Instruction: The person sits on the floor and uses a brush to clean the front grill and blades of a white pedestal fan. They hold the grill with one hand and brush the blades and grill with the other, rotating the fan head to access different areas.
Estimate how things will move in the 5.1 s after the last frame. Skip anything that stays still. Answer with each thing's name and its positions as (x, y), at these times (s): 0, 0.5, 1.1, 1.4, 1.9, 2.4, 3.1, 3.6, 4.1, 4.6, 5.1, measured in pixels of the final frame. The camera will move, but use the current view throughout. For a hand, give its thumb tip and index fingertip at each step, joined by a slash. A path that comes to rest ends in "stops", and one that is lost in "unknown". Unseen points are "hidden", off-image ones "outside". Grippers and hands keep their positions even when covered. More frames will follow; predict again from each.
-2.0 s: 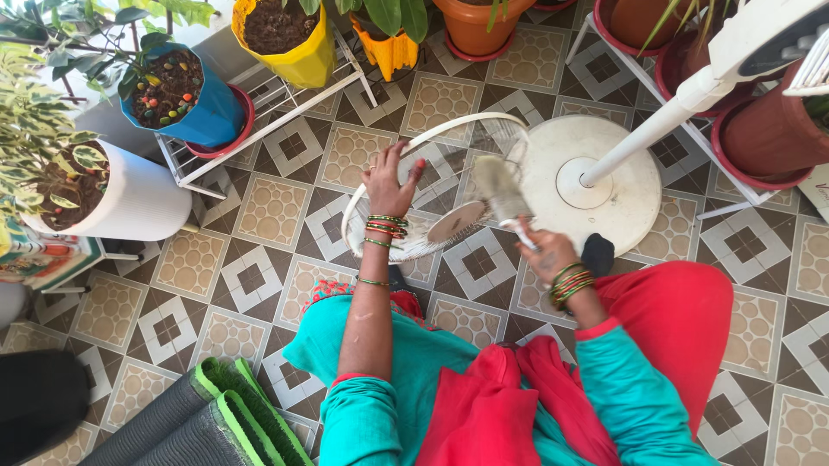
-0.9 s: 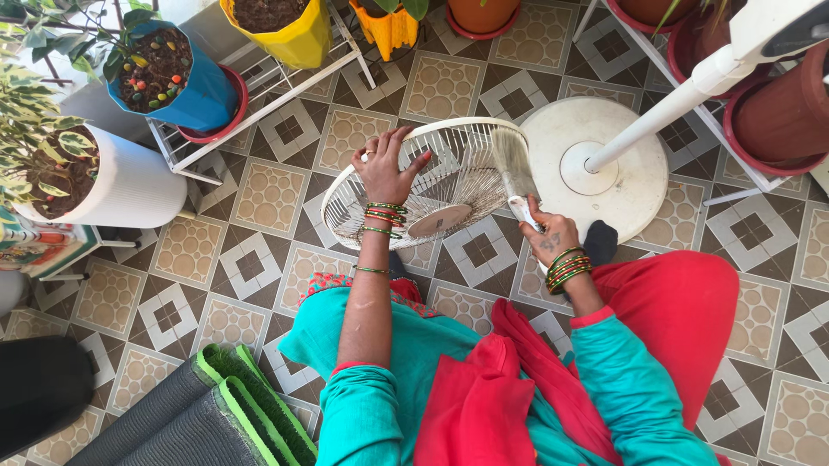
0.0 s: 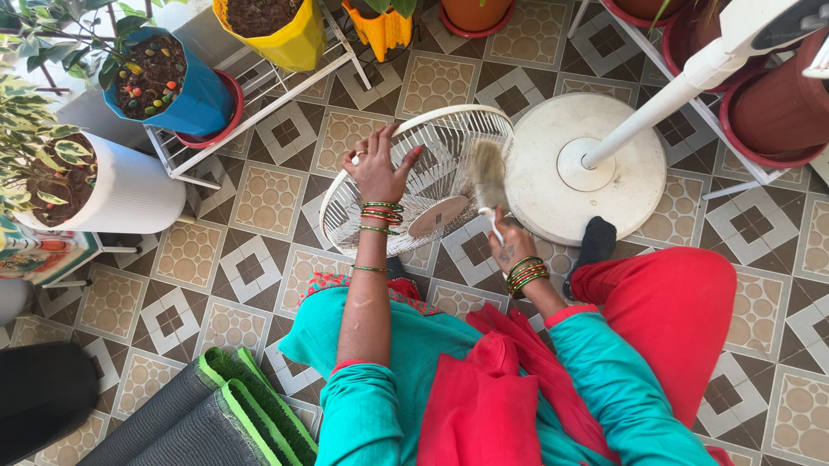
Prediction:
white wire fan grill: (417, 180) (413, 179) (420, 182) (424, 185) (433, 199) (433, 200) (424, 189) (431, 189) (439, 195) stops
white-handled paintbrush: (491, 198) (471, 222) (487, 220) (509, 226) (543, 148) (490, 178) (507, 171) (525, 156) (527, 154) (520, 155) (515, 157)
left hand: (423, 150)/(394, 125) (416, 146)/(390, 123) (452, 162)/(421, 122) (454, 173)/(427, 127) (448, 153)/(444, 136) (451, 154)/(446, 138) (437, 146)/(429, 128) (430, 142)/(418, 121) (441, 153)/(421, 156) stops
right hand: (492, 233)/(495, 208) (482, 257)/(479, 232) (503, 251)/(500, 232) (531, 242)/(515, 218) (547, 185)/(546, 155) (483, 211)/(484, 211) (496, 202)/(500, 201) (506, 191)/(510, 189) (507, 190)/(511, 187) (502, 191)/(506, 188) (498, 194)/(501, 191)

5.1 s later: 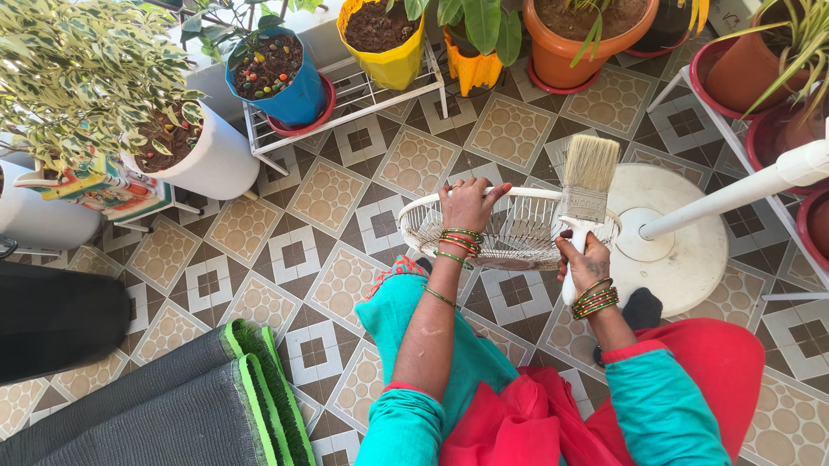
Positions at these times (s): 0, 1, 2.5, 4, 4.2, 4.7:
white wire fan grill: (499, 228) (495, 223) (485, 207) (457, 227) (456, 227) (501, 217)
white-handled paintbrush: (583, 208) (582, 191) (546, 227) (542, 221) (546, 220) (625, 205)
left hand: (508, 189)/(488, 191) (499, 182)/(479, 186) (460, 171)/(456, 175) (465, 185)/(452, 186) (480, 183)/(459, 191) (466, 188)/(457, 211)
right hand: (558, 240)/(561, 238) (583, 226)/(600, 211) (571, 261)/(552, 231) (562, 252)/(562, 235) (562, 249)/(561, 234) (634, 237)/(644, 225)

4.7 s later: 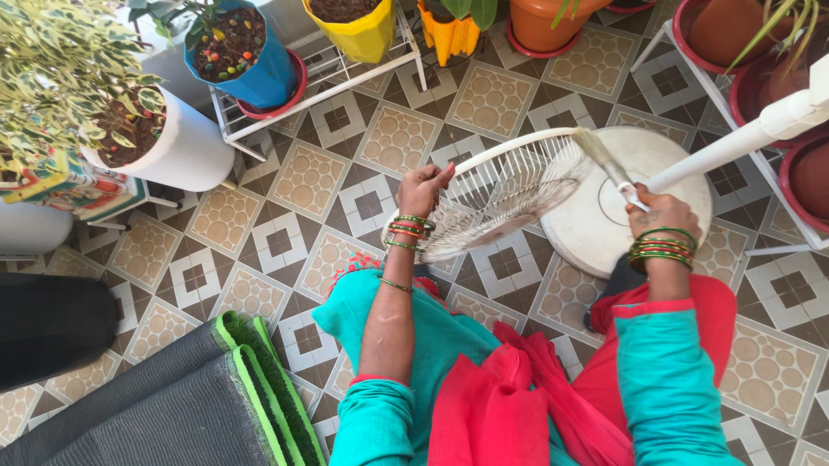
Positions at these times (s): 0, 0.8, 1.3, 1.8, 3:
white wire fan grill: (490, 194) (467, 200) (482, 189) (488, 179) (484, 188)
white-handled paintbrush: (617, 175) (578, 184) (599, 172) (586, 168) (598, 175)
right hand: (626, 208)/(637, 194) (591, 215)/(593, 199) (607, 207)/(613, 189) (598, 205)/(604, 191) (611, 216)/(615, 201)

